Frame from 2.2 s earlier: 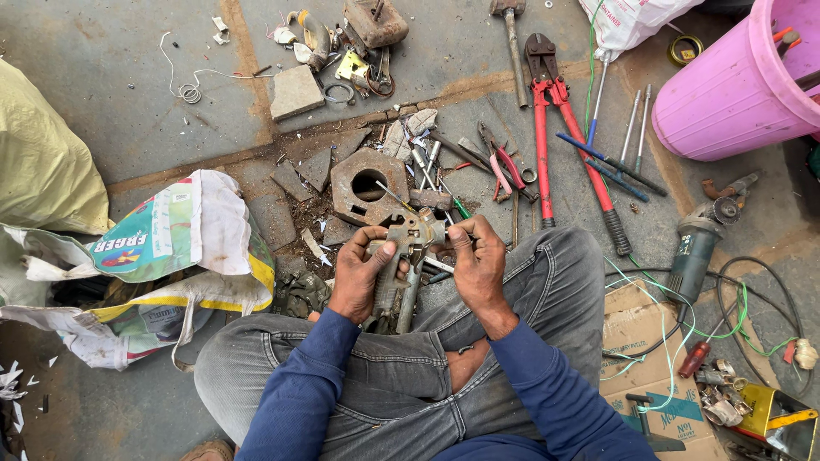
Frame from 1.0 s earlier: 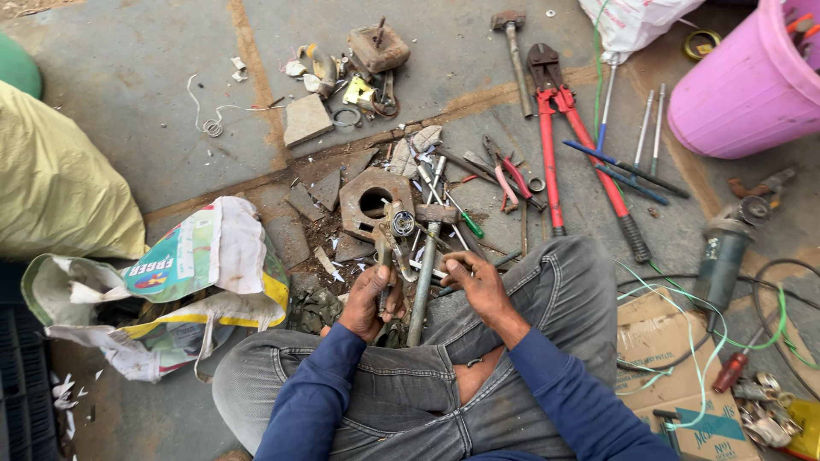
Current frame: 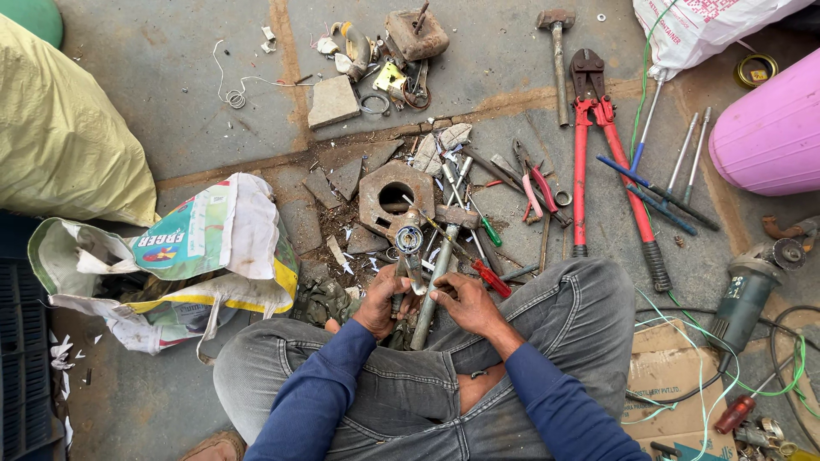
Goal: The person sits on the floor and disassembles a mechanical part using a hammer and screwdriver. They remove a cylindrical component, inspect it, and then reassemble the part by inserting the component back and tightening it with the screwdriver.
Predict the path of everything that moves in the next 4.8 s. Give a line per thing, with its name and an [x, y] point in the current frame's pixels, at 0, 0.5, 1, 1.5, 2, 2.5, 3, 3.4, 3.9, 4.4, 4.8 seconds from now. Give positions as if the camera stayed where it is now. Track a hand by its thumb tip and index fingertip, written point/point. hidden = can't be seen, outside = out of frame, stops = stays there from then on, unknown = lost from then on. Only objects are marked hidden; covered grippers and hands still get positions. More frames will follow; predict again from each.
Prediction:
metal mechanical part with lever handle: [407, 248] [402, 247] [407, 247] [407, 243] [398, 243] [386, 220] [363, 224] [368, 226] [373, 228] stops
left hand: [406, 279]/[417, 289] [398, 274]/[409, 294] [397, 272]/[416, 298] [398, 270]/[412, 293] [393, 272]/[408, 296] [385, 252]/[393, 255] [381, 255]/[356, 246] [386, 259]/[361, 247] [405, 270]/[376, 251] stops

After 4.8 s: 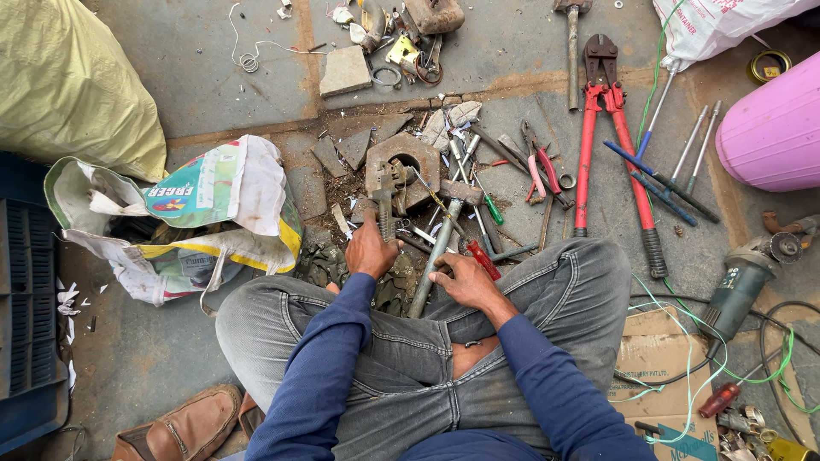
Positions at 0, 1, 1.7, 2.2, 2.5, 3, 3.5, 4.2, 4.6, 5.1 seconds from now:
metal mechanical part with lever handle: [383, 195] [375, 194] [385, 179] [441, 214] [446, 222] [430, 217] [432, 223] [425, 224] [428, 233] [434, 243]
left hand: [402, 243]/[375, 217] [387, 232]/[369, 217] [407, 233]/[400, 208] [438, 262]/[426, 213] [440, 260]/[439, 240] [435, 254]/[441, 238] [431, 264]/[436, 258] [419, 265]/[437, 252] [425, 265]/[433, 259] [418, 267]/[430, 275]
right hand: [428, 275]/[433, 264] [428, 277]/[434, 266] [427, 276]/[432, 264] [451, 231]/[454, 214] [437, 246]/[448, 238] [424, 244]/[427, 237] [421, 245]/[431, 246] [416, 245]/[427, 249] [460, 240]/[466, 244] [452, 231]/[453, 218]

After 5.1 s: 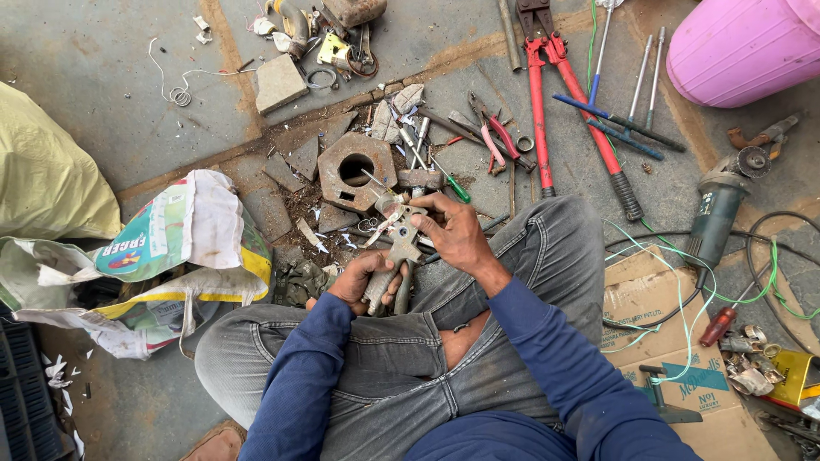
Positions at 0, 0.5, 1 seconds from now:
metal mechanical part with lever handle: [398, 236] [393, 225] [346, 187]
left hand: [388, 262]/[403, 268] [394, 261]/[383, 241] [360, 218]/[355, 214]
right hand: [411, 219]/[412, 206] [406, 205]/[412, 200] [415, 234]/[415, 224]

